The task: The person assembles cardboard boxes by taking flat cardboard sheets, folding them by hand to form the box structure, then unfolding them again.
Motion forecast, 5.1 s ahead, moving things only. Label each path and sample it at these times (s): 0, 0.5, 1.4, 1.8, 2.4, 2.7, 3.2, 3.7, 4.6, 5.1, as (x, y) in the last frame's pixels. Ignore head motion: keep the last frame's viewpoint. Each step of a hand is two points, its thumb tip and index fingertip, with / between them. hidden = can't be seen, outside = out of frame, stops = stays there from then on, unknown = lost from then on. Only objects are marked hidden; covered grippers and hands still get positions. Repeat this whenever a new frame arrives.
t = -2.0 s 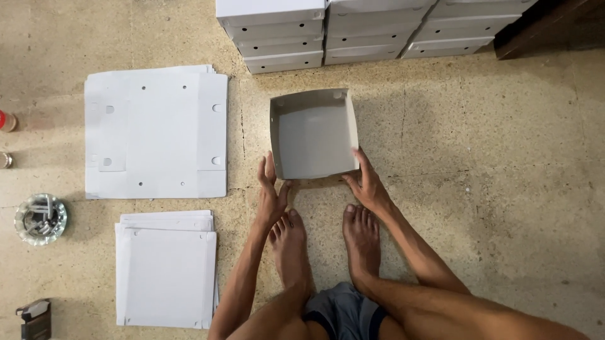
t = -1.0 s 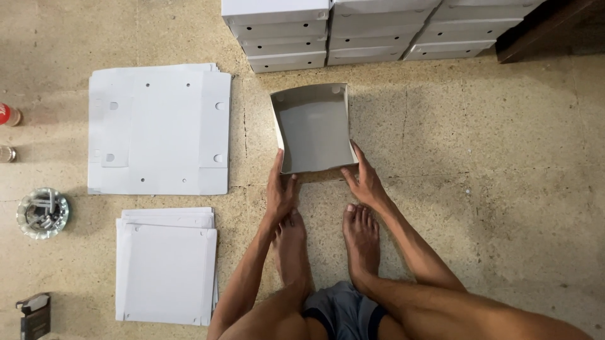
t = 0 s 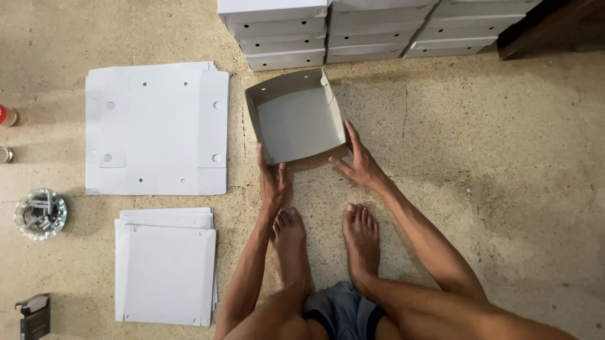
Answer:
open cardboard box: (296, 116) (300, 115) (318, 165) (319, 164) (318, 162) (323, 163) (323, 166) stops
left hand: (284, 161)/(259, 142) (286, 162)/(272, 144) (285, 199)/(281, 199) (282, 199)/(280, 203) (289, 147)/(269, 137) (287, 135)/(292, 124) (285, 140)/(298, 129) (286, 141)/(298, 136) stops
right hand: (330, 156)/(346, 119) (336, 149)/(341, 123) (359, 187)/(367, 194) (353, 188)/(365, 193) (349, 153)/(367, 143) (354, 127)/(353, 117) (360, 133)/(350, 124) (362, 139)/(351, 130) stops

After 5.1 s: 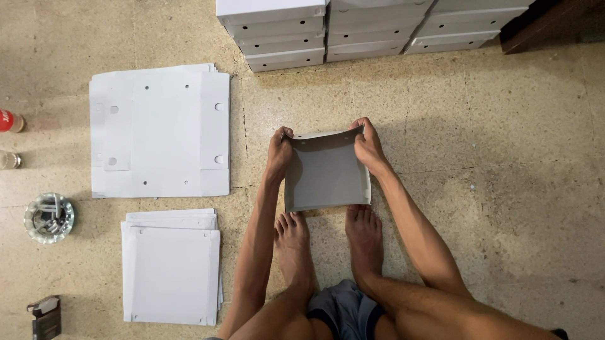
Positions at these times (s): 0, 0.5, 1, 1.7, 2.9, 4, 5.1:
open cardboard box: (326, 170) (326, 170) (326, 170) (327, 170) (331, 135) (311, 135) (308, 134)
left hand: (288, 141)/(296, 138) (289, 141)/(296, 138) (289, 138)/(296, 138) (290, 138)/(297, 138) (272, 142)/(258, 134) (299, 179)/(279, 156) (271, 174)/(277, 173)
right hand: (362, 138)/(351, 130) (363, 139)/(352, 130) (363, 139)/(351, 130) (363, 139)/(351, 130) (375, 129)/(381, 119) (351, 169)/(358, 151) (345, 169)/(349, 150)

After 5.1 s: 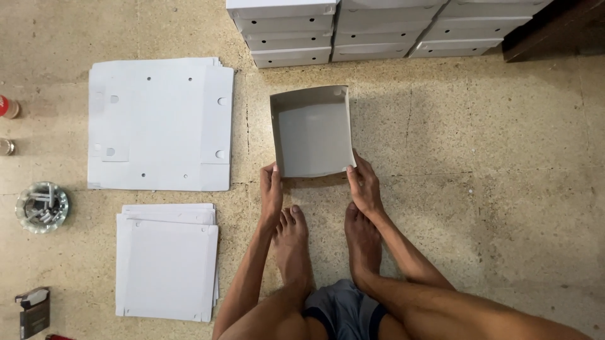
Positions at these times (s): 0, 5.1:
open cardboard box: (313, 131) (207, 130)
square cardboard lid sheet: (170, 270) (145, 215)
left hand: (274, 170)/(279, 169) (82, 219)/(100, 207)

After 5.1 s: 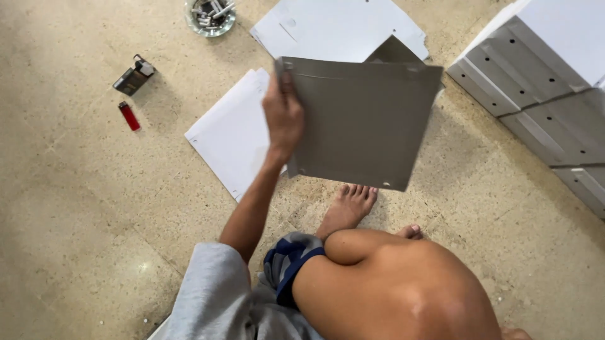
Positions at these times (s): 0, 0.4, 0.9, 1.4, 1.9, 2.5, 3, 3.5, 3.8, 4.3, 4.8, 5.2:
square cardboard lid sheet: (357, 124) (456, 204) (486, 238) (480, 241) (458, 215) (441, 209) (438, 208) (439, 206) (439, 202) (442, 204) (455, 198) (448, 187)
left hand: (290, 78)/(300, 80) (421, 137)/(422, 143) (381, 153)/(393, 134) (375, 135)/(381, 129) (450, 153)/(455, 146) (434, 143)/(438, 146) (439, 150)/(443, 151) (456, 149)/(452, 150) (473, 156)/(468, 154) (500, 184)/(503, 183) (452, 245)/(460, 238) (443, 237)/(445, 234)

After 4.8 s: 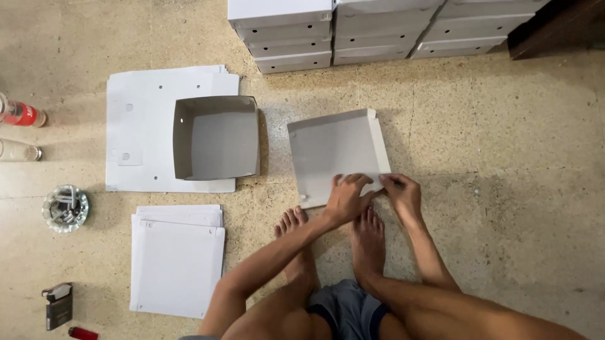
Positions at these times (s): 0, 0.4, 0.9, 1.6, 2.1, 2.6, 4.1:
square cardboard lid sheet: (338, 157) (321, 157) (318, 153) (318, 145) (315, 143) (315, 145) (306, 148)
left hand: (369, 192)/(370, 181) (357, 194)/(355, 191) (355, 188)/(350, 192) (346, 183)/(346, 184) (345, 184)/(345, 183) (343, 185)/(345, 183) (338, 187)/(338, 186)
right hand: (381, 179)/(384, 178) (364, 178)/(361, 185) (358, 186)/(356, 191) (357, 184)/(354, 184) (351, 185)/(351, 184) (347, 184)/(347, 183) (340, 184)/(341, 185)

